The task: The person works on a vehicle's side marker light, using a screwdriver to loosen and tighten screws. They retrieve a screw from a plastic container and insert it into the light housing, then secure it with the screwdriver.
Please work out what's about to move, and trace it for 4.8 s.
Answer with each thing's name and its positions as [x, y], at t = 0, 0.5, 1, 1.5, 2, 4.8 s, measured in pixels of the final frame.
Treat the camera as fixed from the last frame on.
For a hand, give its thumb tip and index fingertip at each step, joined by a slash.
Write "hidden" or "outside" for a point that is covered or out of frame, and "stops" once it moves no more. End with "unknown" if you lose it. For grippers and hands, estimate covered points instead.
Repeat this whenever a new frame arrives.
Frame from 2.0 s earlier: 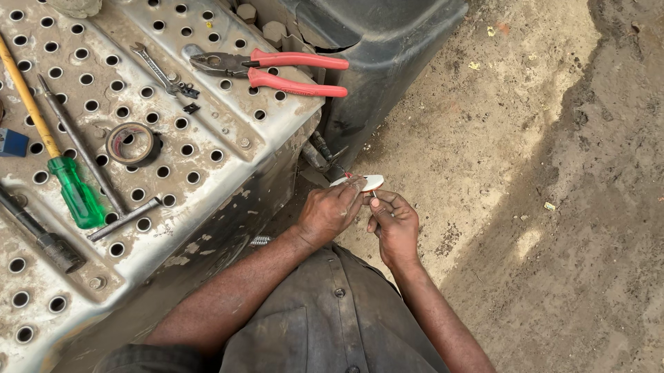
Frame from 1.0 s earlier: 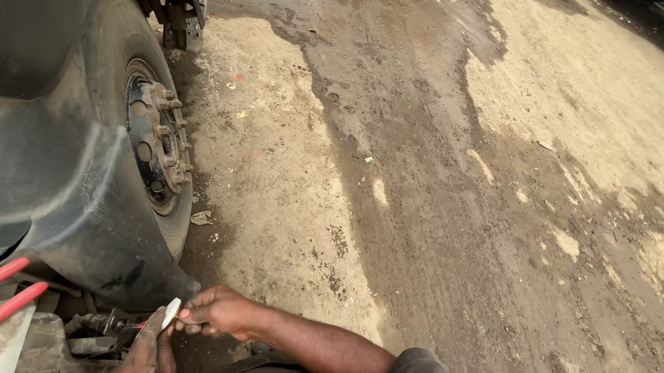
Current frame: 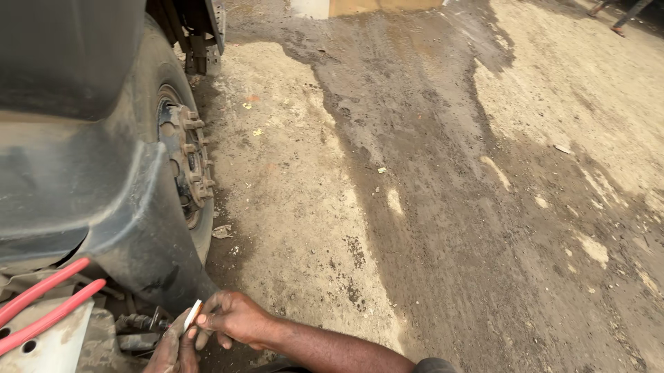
orange and white side marker light: [192, 316] [183, 296] [173, 301] [174, 301] [173, 301] hidden
long silver screw: [189, 314] [193, 309] [174, 301] [188, 298] [179, 300] hidden
left hand: [192, 328]/[189, 307] [177, 306]/[164, 299] [174, 311]/[194, 316] [166, 322]/[195, 311] [177, 310]/[192, 308] unknown
right hand: [202, 315]/[202, 317] [191, 295]/[191, 285] [188, 301]/[180, 287] stops

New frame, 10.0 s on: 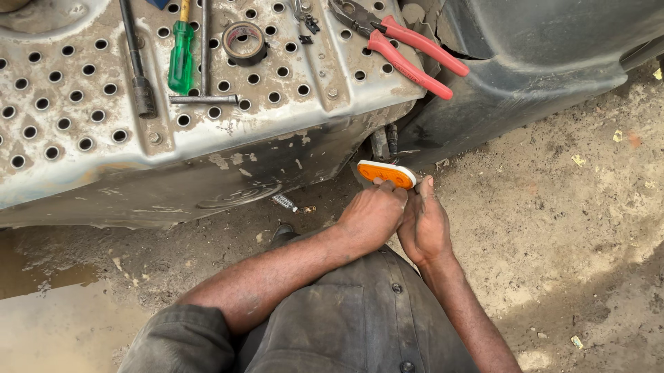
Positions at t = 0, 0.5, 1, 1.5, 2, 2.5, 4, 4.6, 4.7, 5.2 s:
orange and white side marker light: [387, 174] [397, 175] [129, 224] stops
translucent plastic jar of hardware: [10, 4] [10, 4] [10, 4] outside outside outside outside outside outside outside
left hand: [397, 210]/[395, 200] [304, 38]/[308, 33] [291, 26]/[290, 3] outside [36, 37]/outside [47, 73]/outside [56, 101]/outside [67, 118]/outside [68, 111]/outside [65, 97]/outside
right hand: [433, 180]/[399, 172] [414, 183]/[405, 172] [397, 205]/[406, 182] [395, 235]/[391, 223] [186, 220]/[184, 203] outside [19, 101]/outside outside outside outside

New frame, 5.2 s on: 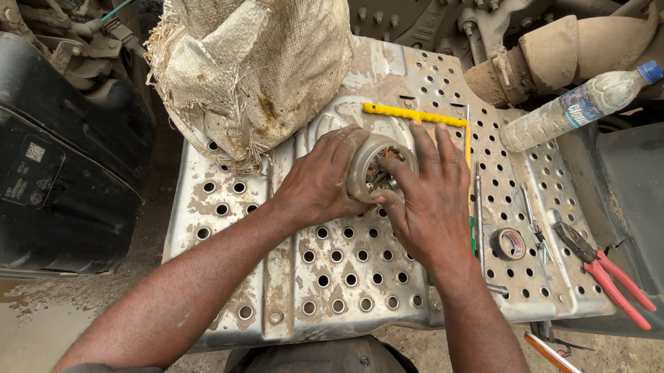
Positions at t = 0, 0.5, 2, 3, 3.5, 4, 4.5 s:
translucent plastic jar of hardware: [378, 169] [375, 171] [355, 165] [345, 160] [353, 155] [362, 162] [358, 150]
left hand: [372, 213]/[364, 131] [367, 209]/[368, 132] [349, 207]/[363, 121] [339, 203]/[349, 115] [343, 201]/[349, 112] [348, 205]/[355, 120] [351, 197]/[346, 107]
right hand: [370, 192]/[385, 160] [381, 174]/[385, 160] [364, 176]/[359, 163] [342, 180]/[348, 171] [383, 161]/[392, 154] [394, 196]/[386, 172] [361, 202]/[366, 158]

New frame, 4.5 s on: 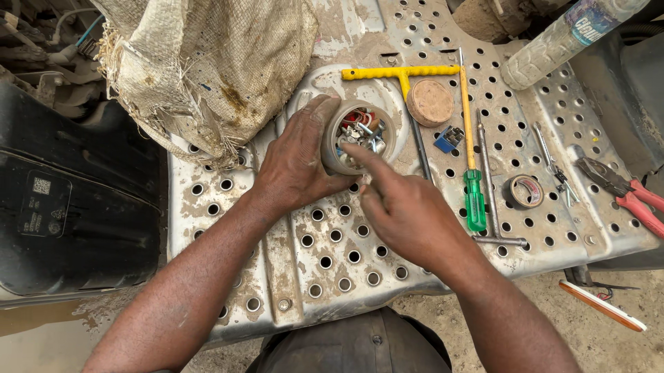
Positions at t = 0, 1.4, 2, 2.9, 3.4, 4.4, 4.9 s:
translucent plastic jar of hardware: [355, 138] [356, 142] [355, 149] [371, 156] [372, 152] [353, 158] [351, 149]
left hand: [357, 188]/[332, 95] [355, 191]/[332, 107] [370, 197]/[342, 118] [378, 197]/[350, 124] [382, 194]/[344, 125] [377, 190]/[327, 124] [373, 182]/[325, 121]
right hand: [364, 192]/[363, 145] [372, 136]/[380, 114] [401, 138]/[394, 124] [402, 186]/[395, 165] [398, 153]/[418, 137] [385, 171]/[390, 146] [356, 217]/[359, 138]

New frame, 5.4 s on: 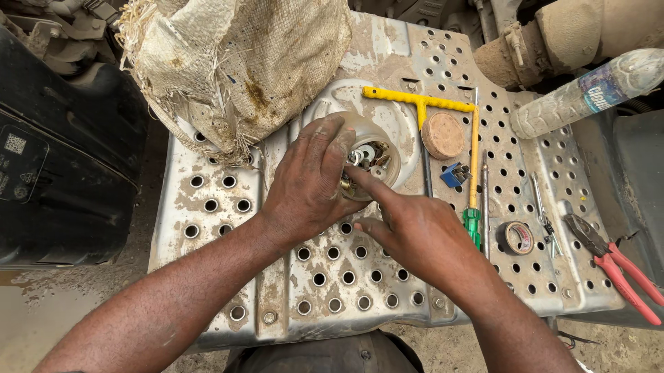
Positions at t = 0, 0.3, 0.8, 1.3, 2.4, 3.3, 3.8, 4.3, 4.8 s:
translucent plastic jar of hardware: [363, 159] [359, 157] [359, 159] [366, 160] [362, 156] [352, 143] [382, 169] [425, 328] outside
handful of mixed screws and nuts: hidden hidden hidden hidden hidden hidden hidden [467, 338] outside
left hand: [371, 200]/[350, 131] [369, 199]/[352, 131] [369, 199]/[355, 133] [370, 199]/[356, 132] [364, 194]/[353, 128] [353, 187]/[342, 102] [348, 208]/[334, 122] [441, 331]/[407, 276] outside/[449, 346]
right hand: [359, 234]/[354, 167] [373, 182]/[370, 165] [381, 170]/[375, 161] [376, 170]/[378, 159] [409, 169]/[402, 158] [392, 135]/[395, 113] [343, 190]/[422, 129] [524, 366]/[483, 299] [516, 372]/[509, 362]

